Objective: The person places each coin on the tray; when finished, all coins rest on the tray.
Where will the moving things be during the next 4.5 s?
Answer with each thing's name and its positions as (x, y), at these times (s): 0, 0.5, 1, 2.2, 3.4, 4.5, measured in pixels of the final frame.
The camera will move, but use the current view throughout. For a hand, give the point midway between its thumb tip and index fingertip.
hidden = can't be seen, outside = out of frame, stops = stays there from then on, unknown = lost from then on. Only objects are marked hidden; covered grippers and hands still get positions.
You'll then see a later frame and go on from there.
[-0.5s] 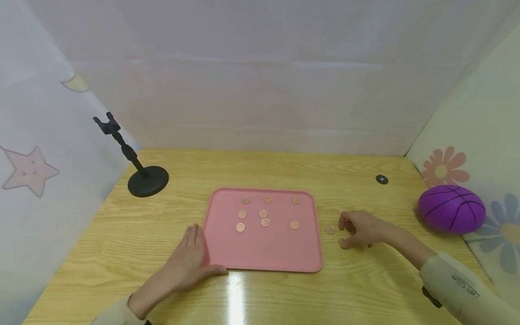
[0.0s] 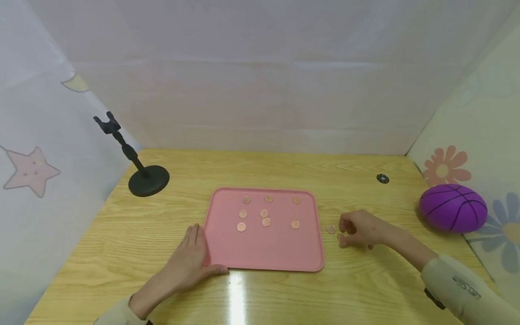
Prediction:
gold coin: (340, 237) (339, 236) (337, 231) (281, 213) (235, 233) (236, 233)
right hand: (335, 237) (333, 236) (332, 234) (276, 218) (239, 229) (321, 225)

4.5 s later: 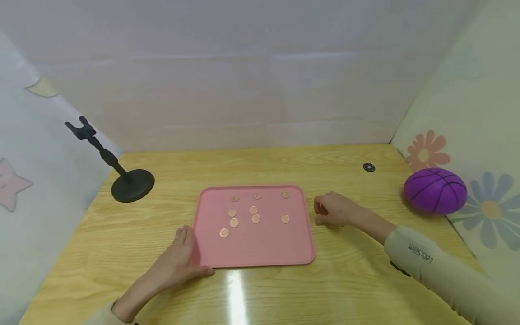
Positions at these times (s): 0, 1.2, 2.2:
gold coin: hidden (257, 219) (255, 231)
right hand: (310, 218) (255, 218) (246, 228)

